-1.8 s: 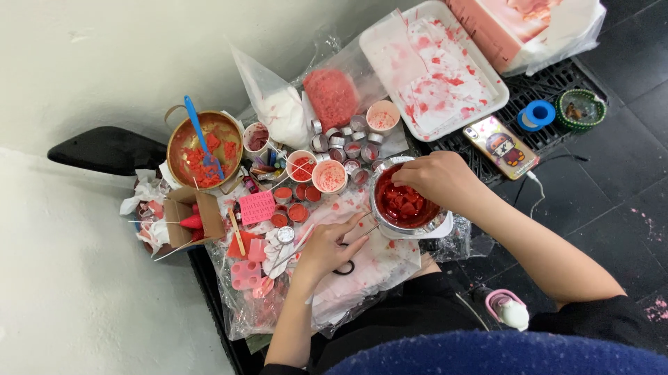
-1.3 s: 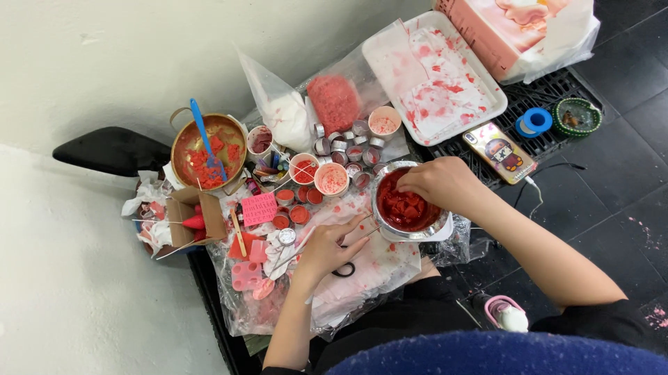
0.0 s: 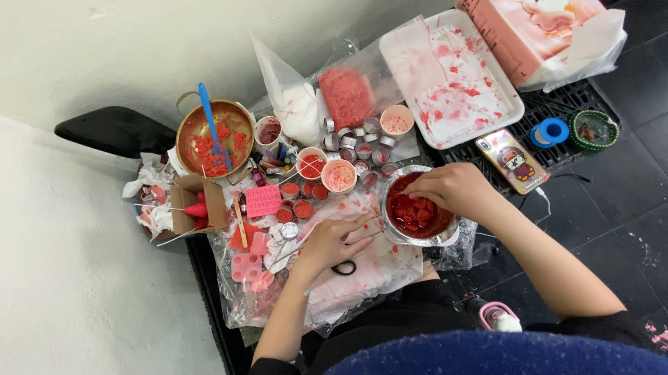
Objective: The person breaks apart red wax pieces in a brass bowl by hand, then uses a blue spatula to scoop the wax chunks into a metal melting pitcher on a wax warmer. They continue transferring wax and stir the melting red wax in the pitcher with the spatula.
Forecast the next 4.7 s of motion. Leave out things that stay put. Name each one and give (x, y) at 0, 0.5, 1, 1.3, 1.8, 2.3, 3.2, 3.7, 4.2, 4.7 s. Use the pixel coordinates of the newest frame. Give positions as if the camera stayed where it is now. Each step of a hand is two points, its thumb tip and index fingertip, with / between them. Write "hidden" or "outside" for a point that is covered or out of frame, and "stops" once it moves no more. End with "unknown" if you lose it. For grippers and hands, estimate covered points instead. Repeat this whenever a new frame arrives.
right hand: (417, 195)/(411, 191) (415, 197)/(412, 195) (419, 183)/(417, 179) (430, 173)/(431, 173) (406, 182)/(405, 177) (413, 176)/(410, 175) (404, 182)/(401, 176) (405, 185)/(393, 182) (401, 186)/(395, 184) (400, 205)/(396, 201)

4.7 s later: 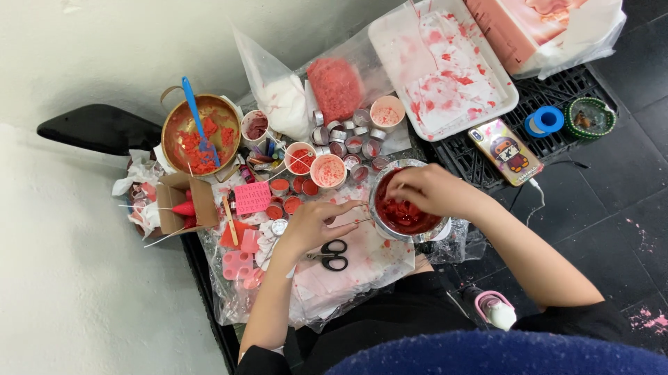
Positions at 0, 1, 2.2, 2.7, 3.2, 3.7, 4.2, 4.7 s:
wooden stirring stick: hidden hidden (415, 191) (424, 203) (440, 187) (454, 190) (461, 190) (449, 189)
left hand: (356, 228)/(363, 200) (363, 230)/(362, 204) (365, 234)/(364, 208) (365, 235)/(364, 208) (367, 234)/(369, 204) (368, 238)/(362, 196) (297, 245)/(285, 224) (302, 250)/(298, 240)
right hand: (394, 194)/(390, 191) (437, 184)/(442, 182) (421, 202)/(416, 193) (428, 199)/(426, 204) (451, 184)/(446, 179) (473, 190)/(463, 189) (472, 185)/(468, 184) (464, 186)/(453, 187)

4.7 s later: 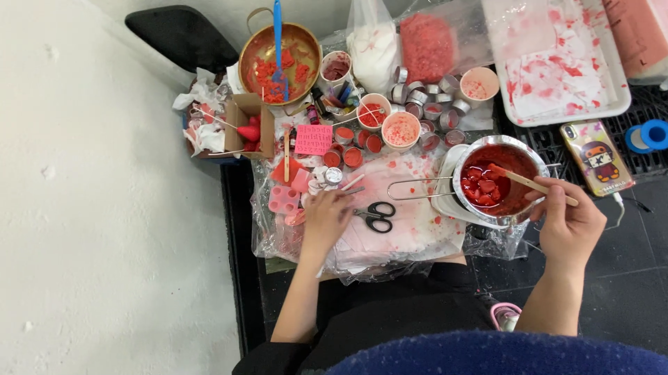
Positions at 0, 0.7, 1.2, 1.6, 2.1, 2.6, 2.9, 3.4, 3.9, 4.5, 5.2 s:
wooden stirring stick: (533, 184) (529, 184) (532, 185) (529, 186) (525, 193) (524, 194) (521, 194) (534, 193) (530, 191) stops
thin metal scraping tool: (349, 193) hidden hidden (532, 186) (525, 182) (519, 177) (516, 175) (512, 176) (519, 180) (525, 186) (516, 187)
left hand: (351, 210)/(350, 199) (353, 193)/(353, 187) (486, 196)/(489, 186) (514, 198)/(524, 182) (507, 194)/(522, 176) (515, 203)/(525, 187) (506, 184)/(507, 177) (502, 185)/(502, 181) (506, 190)/(509, 180) (512, 198)/(519, 186) (503, 199)/(508, 190)
right hand: (554, 184)/(539, 183) (544, 193)/(543, 191) (545, 200)/(543, 189) (545, 206)/(540, 207) (543, 211)/(538, 215) (543, 211)/(537, 216) (540, 211)/(535, 217) (544, 204)/(547, 199) (544, 205)/(546, 207) (539, 202)/(542, 189) (538, 205)/(543, 202)

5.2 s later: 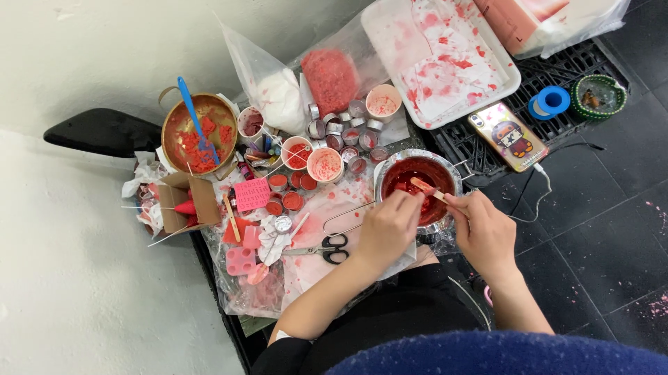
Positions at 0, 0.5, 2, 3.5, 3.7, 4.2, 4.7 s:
wooden stirring stick: (436, 194) (439, 196) (439, 194) (450, 202) (445, 208) (451, 199) (453, 202)
thin metal scraping tool: (428, 193) (411, 182) (408, 182) (413, 191) stops
left hand: (421, 207)/(422, 197) (407, 195)/(408, 184) (399, 200)/(401, 184) (396, 211)/(404, 193) (399, 212)/(405, 197) stops
right hand: (450, 205)/(453, 201) (450, 207)/(454, 206) (464, 203)/(463, 198) (459, 210)/(464, 207) (448, 215)/(454, 211) (457, 208)/(462, 204) (459, 209)/(464, 208)

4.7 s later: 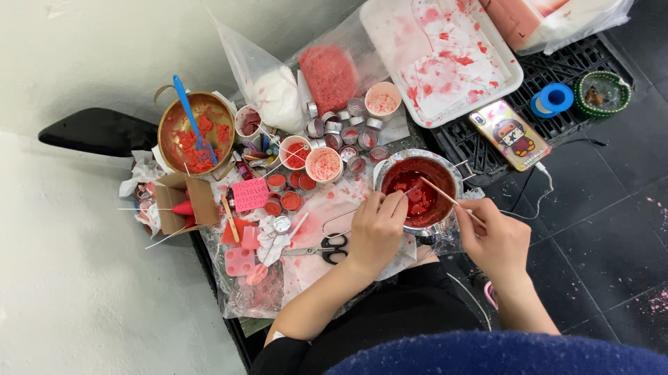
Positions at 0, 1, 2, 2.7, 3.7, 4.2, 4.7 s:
blue spatula: (192, 118) (192, 118) (192, 118) (192, 118) (168, 132) (149, 164) (144, 174)
wooden stirring stick: (451, 199) (460, 192) (232, 211) (204, 145) (212, 151) (198, 132) (201, 142)
thin metal scraping tool: (409, 193) (405, 194) (252, 234) hidden hidden hidden hidden
left hand: (397, 214)/(402, 196) (390, 217)/(397, 200) (258, 246)/(256, 236) (204, 205)/(201, 197) (192, 133)/(188, 134) (170, 156)/(166, 152) (159, 164)/(162, 161)
right hand: (457, 206)/(462, 205) (463, 200)/(469, 195) (249, 243)/(242, 217) (219, 147)/(215, 142) (215, 157)/(219, 153) (206, 127)/(201, 124) (211, 182)/(207, 162)

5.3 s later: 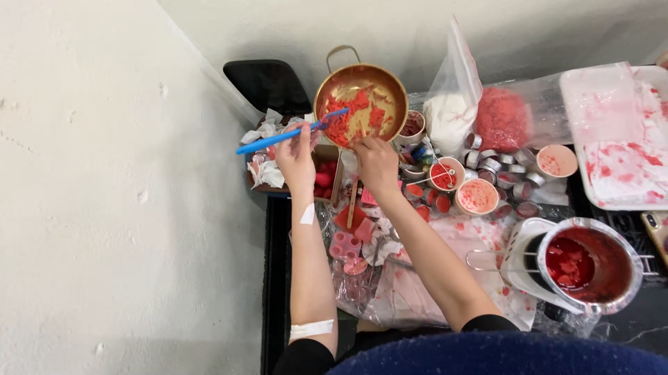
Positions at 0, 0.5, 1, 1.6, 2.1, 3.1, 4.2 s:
brass bowl: (361, 106) (393, 191) (436, 262) (446, 265) stops
blue spatula: (292, 133) (308, 209) (364, 258) (392, 264) (395, 259) (390, 269) (389, 265)
wooden stirring stick: (361, 131) (407, 224) (455, 291) hidden hidden hidden hidden
left hand: (305, 128)/(306, 122) (324, 201)/(327, 192) (373, 247)/(373, 240) (397, 255)/(395, 249) (398, 252)/(395, 249) (398, 258)/(395, 254) (393, 254)/(390, 252)
right hand: (358, 151)/(355, 147) (406, 250)/(401, 244) (451, 316)/(448, 306) (438, 283)/(448, 257) (436, 285)/(442, 274) (432, 269)/(428, 254) (444, 267)/(437, 252)

